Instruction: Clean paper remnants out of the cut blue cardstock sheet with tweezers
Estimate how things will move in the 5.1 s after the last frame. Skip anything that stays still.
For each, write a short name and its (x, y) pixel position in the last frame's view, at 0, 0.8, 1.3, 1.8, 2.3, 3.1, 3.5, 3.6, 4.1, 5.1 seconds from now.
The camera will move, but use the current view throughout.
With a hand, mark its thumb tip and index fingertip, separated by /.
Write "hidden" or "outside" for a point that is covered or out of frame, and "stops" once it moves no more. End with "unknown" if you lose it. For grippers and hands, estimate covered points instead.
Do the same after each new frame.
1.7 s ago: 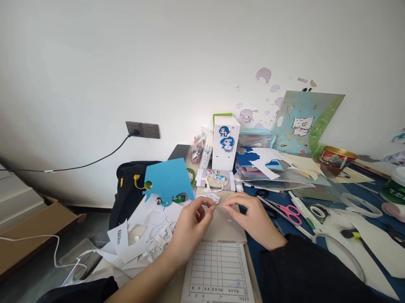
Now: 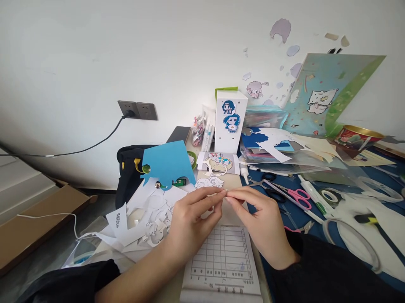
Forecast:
left hand: (219, 203)/(231, 194) (219, 203)/(230, 195) (219, 202)/(230, 194) (219, 203)/(231, 196) (220, 205)/(233, 199) (225, 206)/(233, 199) (223, 201)/(228, 201) (222, 198)/(224, 201) (225, 200)/(227, 201) (227, 199)/(230, 202)
right hand: (231, 199)/(224, 199) (231, 199)/(223, 199) (232, 198)/(223, 199) (232, 199)/(224, 201) (233, 199)/(226, 202) (235, 199)/(228, 203) (233, 203)/(229, 206) stops

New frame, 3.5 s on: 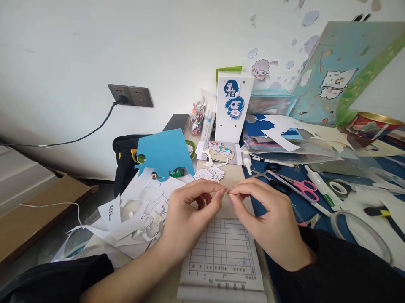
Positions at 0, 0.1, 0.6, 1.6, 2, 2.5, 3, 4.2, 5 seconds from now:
tiny white paper strip: (227, 191) (226, 190) (229, 193) (230, 193) (231, 199) (233, 203) (233, 203) (232, 201) (232, 191)
left hand: (224, 194)/(229, 194) (222, 190)/(225, 193) (226, 193)/(228, 194) (228, 191)/(232, 196) (230, 197)/(233, 197) (232, 202)/(235, 201) (232, 203)/(237, 202) (230, 200)/(236, 202) (227, 204)/(236, 197)
right hand: (235, 196)/(231, 200) (234, 197)/(231, 197) (233, 195)/(231, 200) (234, 194)/(231, 199) (233, 199)/(229, 206) (235, 201)/(229, 211) (235, 201)/(232, 213) (233, 201)/(232, 209) (238, 196)/(234, 202)

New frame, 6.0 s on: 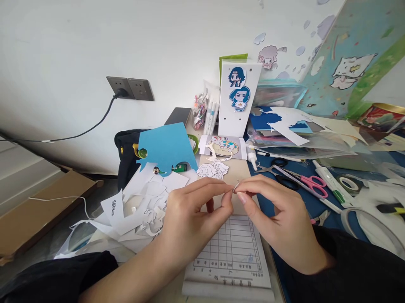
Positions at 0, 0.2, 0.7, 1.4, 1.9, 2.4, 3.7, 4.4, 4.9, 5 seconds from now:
left hand: (230, 196)/(240, 195) (230, 197)/(241, 195) (227, 199)/(236, 196) (214, 182)/(221, 182) (172, 182)/(168, 194) (193, 153)/(236, 165) (182, 157)/(227, 161) (219, 191)/(221, 187) (219, 197)/(226, 192) (219, 198)/(228, 194)
right hand: (242, 194)/(236, 198) (241, 196)/(236, 195) (242, 196)/(237, 197) (243, 194)/(237, 196) (243, 190)/(238, 193) (247, 187)/(241, 187) (255, 190)/(238, 175) (251, 193)/(238, 189) (236, 212)/(236, 216) (237, 210)/(238, 221)

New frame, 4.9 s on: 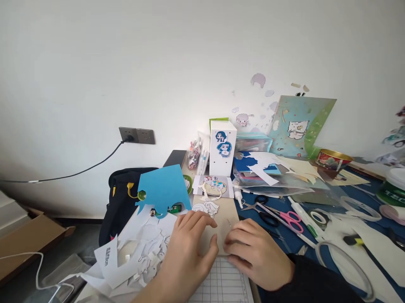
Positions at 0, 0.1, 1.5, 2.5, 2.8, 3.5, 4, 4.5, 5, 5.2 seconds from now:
small square printed paper cutout: hidden hidden hidden (188, 237) (194, 244) (202, 257) (203, 258) (203, 260) stops
left hand: (212, 236)/(218, 232) (212, 238)/(219, 234) (223, 232)/(229, 235) (187, 200)/(207, 200) (189, 202)/(214, 199) (195, 217)/(209, 201) (211, 233)/(220, 204) (221, 246)/(240, 221) (188, 213)/(220, 210) (191, 213)/(220, 209)
right hand: (227, 253)/(227, 257) (228, 250)/(229, 262) (227, 232)/(224, 235) (228, 218)/(224, 221) (219, 233)/(211, 228) (208, 242)/(202, 245) (209, 248)/(211, 254) (209, 253)/(229, 237) (211, 252)/(200, 233) (214, 248)/(203, 243)

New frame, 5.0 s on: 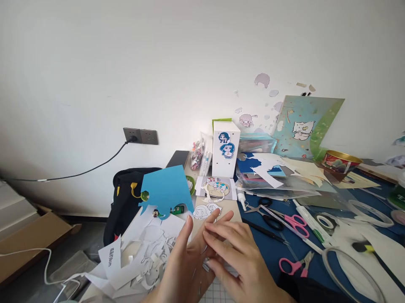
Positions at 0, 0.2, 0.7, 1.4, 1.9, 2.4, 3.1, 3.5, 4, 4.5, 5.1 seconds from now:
small square printed paper cutout: (206, 265) (207, 266) (209, 267) (212, 268) (209, 268) (210, 273) (211, 263) (210, 265) (203, 254) hidden hidden
left hand: (191, 215)/(223, 212) (194, 215)/(223, 211) (201, 218)/(224, 213) (202, 220)/(225, 215) (195, 215)/(225, 211) (196, 217)/(229, 212) (194, 212)/(220, 210) (196, 216)/(213, 206) (195, 212)/(219, 207) (220, 227)/(219, 227) (216, 219)/(223, 227)
right hand: (214, 255)/(203, 236) (217, 251)/(206, 245) (214, 252)/(209, 257) (220, 248)/(216, 260) (217, 260)/(215, 268) (212, 260)/(216, 262) (217, 246)/(207, 236) (213, 253)/(207, 256) (216, 263)/(214, 270) (236, 232)/(217, 229) (231, 228)/(224, 224)

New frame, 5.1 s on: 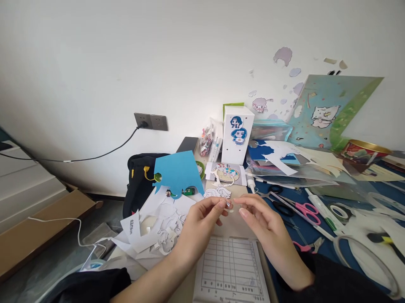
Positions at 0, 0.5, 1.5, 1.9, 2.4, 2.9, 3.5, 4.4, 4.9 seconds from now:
small square printed paper cutout: hidden (211, 228) (217, 255) (222, 238) (219, 233) (218, 237) (225, 253) (217, 235) (231, 246)
tiny patterned paper cutout: (228, 205) (238, 199) hidden hidden hidden hidden hidden hidden hidden
left hand: (227, 199)/(234, 207) (206, 186)/(238, 198) (203, 187)/(239, 192) (205, 191)/(238, 193) (197, 186)/(233, 186) (198, 189)/(234, 189) (195, 187)/(233, 187) (191, 186)/(224, 182) (194, 189)/(224, 184)
right hand: (242, 209)/(235, 205) (244, 204)/(240, 208) (225, 245)/(222, 253) (216, 245)/(222, 242) (232, 225)/(227, 220) (227, 234)/(225, 240) (229, 250)/(230, 257) (226, 233)/(220, 227) (236, 238)/(236, 247)

